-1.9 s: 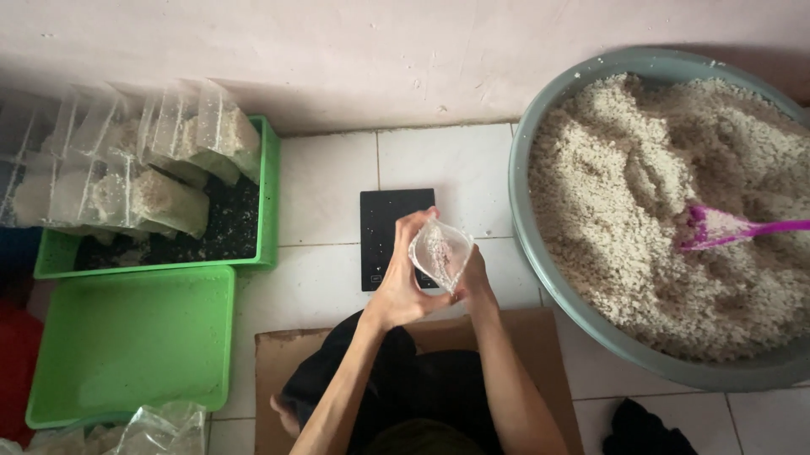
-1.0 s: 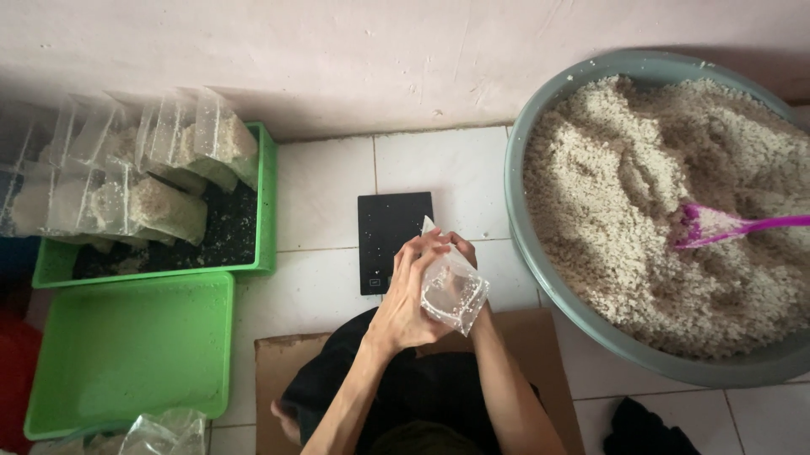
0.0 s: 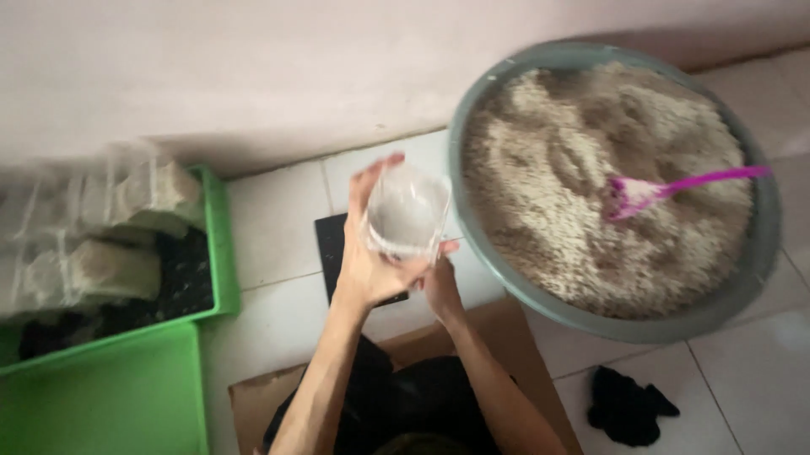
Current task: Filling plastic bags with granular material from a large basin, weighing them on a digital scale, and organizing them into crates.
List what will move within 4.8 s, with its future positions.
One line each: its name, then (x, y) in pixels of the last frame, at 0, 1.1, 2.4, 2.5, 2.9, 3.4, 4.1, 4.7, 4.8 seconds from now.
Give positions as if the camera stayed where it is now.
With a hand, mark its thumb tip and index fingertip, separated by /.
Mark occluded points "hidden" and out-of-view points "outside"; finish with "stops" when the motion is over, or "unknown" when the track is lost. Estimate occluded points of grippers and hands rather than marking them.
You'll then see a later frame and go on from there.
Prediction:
clear plastic bag: (408, 215) (567, 160) (565, 165) (565, 165) (566, 161) (563, 169) stops
magenta plastic scoop: (645, 195) (626, 199) (690, 239) (668, 270) (616, 244) (671, 173) (651, 138) (636, 209) (636, 208)
left hand: (457, 255)/(393, 162) (571, 208)/(546, 122) (546, 213)/(545, 129) (545, 212)/(545, 129) (552, 210)/(541, 128) (546, 218)/(540, 135) (543, 218)/(538, 136) (554, 213)/(542, 136) (553, 213)/(542, 137)
right hand: (426, 249)/(419, 266) (651, 208)/(663, 228) (750, 250)/(785, 257) (707, 274)/(742, 294) (638, 240)/(659, 274) (741, 180)/(745, 211) (711, 125)/(718, 151) (671, 214)/(697, 235) (666, 211)/(695, 235)

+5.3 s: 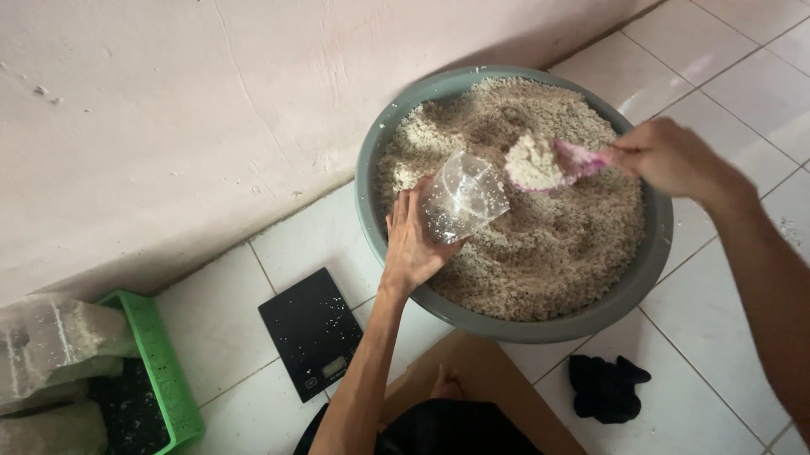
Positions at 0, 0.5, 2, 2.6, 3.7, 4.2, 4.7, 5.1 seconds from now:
magenta plastic scoop: (554, 164) (486, 177) (519, 163) (531, 219) (531, 161) (505, 150) (498, 183) (522, 179)
right hand: (609, 154)/(630, 179) (533, 158)/(553, 172) (571, 147)/(597, 172) (566, 199)/(586, 226) (584, 156)/(596, 177) (560, 164)/(579, 178) (503, 184)/(520, 202) (539, 172)/(557, 195)

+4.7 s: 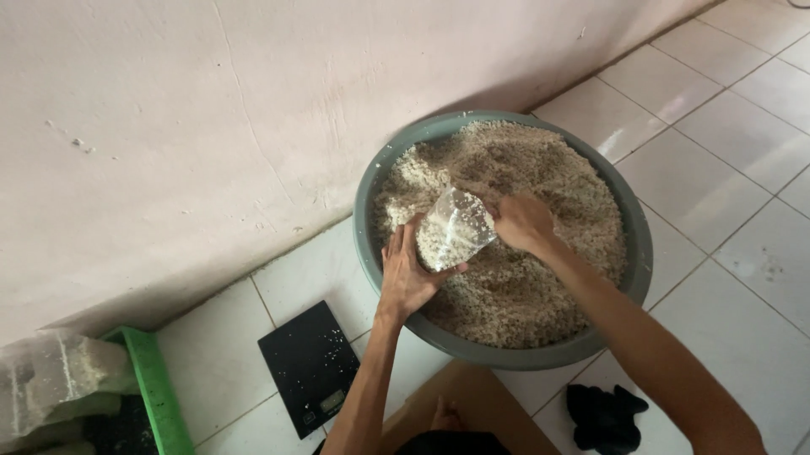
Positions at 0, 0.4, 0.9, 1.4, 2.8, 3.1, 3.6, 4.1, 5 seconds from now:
clear plastic bag: (452, 231) (453, 231) (455, 235) (457, 230) (437, 205) (445, 195) (452, 199) (452, 212) (465, 230)
magenta plastic scoop: (494, 215) (515, 210) (514, 197) (485, 199) (499, 231) (501, 234) (501, 234) (504, 235) (520, 243)
left hand: (470, 265)/(428, 210) (470, 266)/(428, 211) (475, 273)/(430, 215) (473, 269)/(431, 214) (468, 234)/(413, 189) (469, 224)/(418, 183) (472, 226)/(426, 181) (479, 250)/(427, 199) (472, 262)/(438, 204)
right hand: (498, 215)/(515, 233) (531, 204)/(550, 226) (558, 183)/(578, 203) (524, 182)/(546, 204) (516, 241)/(531, 252) (520, 242)/(534, 255) (523, 240)/(533, 255) (526, 241)/(537, 257) (483, 197)/(481, 198)

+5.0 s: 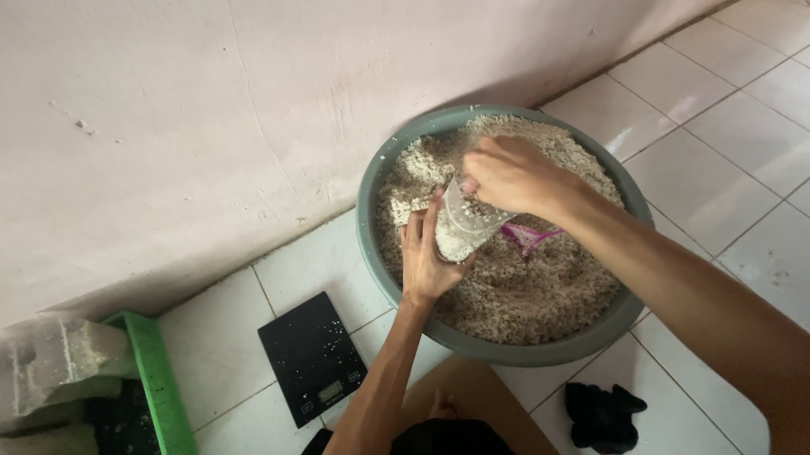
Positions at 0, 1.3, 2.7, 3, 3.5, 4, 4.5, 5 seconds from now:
right hand: (485, 188)/(483, 189) (549, 186)/(527, 178) (547, 185)/(520, 170) (492, 193)/(503, 200) (477, 227)/(481, 227) (509, 234)/(508, 236) (542, 218)/(559, 219) (538, 176)/(527, 169)

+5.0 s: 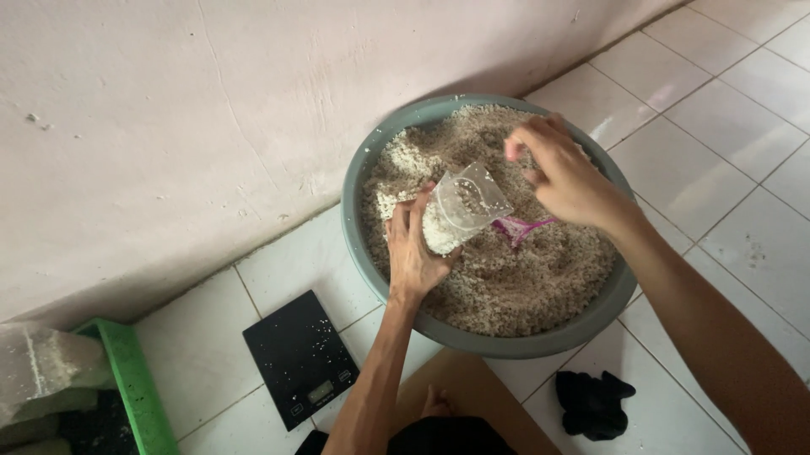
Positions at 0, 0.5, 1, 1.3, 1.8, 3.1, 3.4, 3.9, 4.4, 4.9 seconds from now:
clear plastic bag: (459, 210) (458, 211) (457, 216) (460, 214) (461, 211) (442, 193) (440, 189) (445, 198) (432, 210) (434, 210)
left hand: (459, 245)/(431, 182) (458, 245)/(431, 186) (464, 245)/(433, 187) (467, 250)/(438, 188) (459, 246)/(430, 185) (419, 196)/(455, 164) (420, 179)/(453, 173) (434, 244)/(426, 177) (454, 253)/(406, 197) (450, 260)/(402, 201)
right hand: (524, 168)/(512, 162) (479, 176)/(480, 180) (496, 200)/(490, 210) (511, 208)/(500, 211) (511, 187)/(501, 165) (520, 238)/(521, 233) (524, 237)/(522, 236) (526, 237)/(522, 235) (493, 237)/(497, 215) (419, 234)/(432, 201)

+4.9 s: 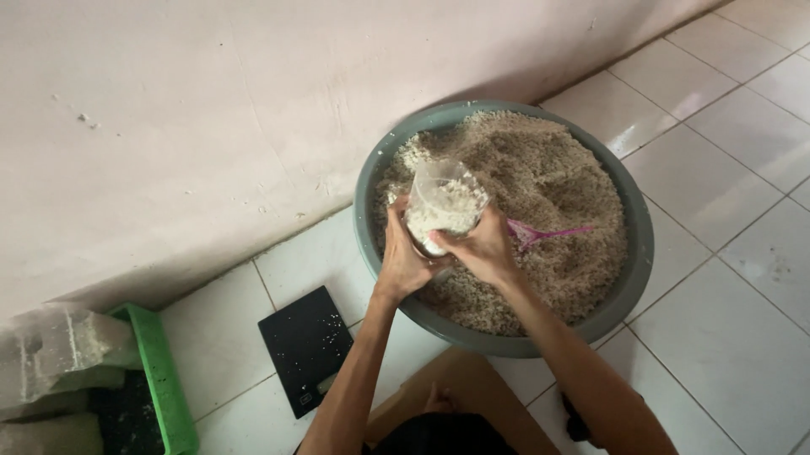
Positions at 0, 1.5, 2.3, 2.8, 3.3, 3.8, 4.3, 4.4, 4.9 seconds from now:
clear plastic bag: (443, 209) (476, 195) (463, 197) (478, 198) (405, 185) (428, 189) (401, 185) (388, 186) (308, 238)
left hand: (457, 257)/(412, 199) (450, 231)/(412, 185) (392, 215)/(399, 222) (463, 262)/(418, 194) (436, 236)/(387, 189) (438, 246)/(396, 193) (415, 234)/(363, 183) (404, 239)/(350, 185) (330, 283)/(266, 241)
right hand: (427, 231)/(441, 199) (440, 217)/(484, 176) (462, 215)/(469, 213) (442, 224)/(494, 185) (426, 259)/(429, 225) (422, 229)/(440, 209) (407, 219)/(420, 192) (397, 220)/(411, 189) (324, 265)/(332, 241)

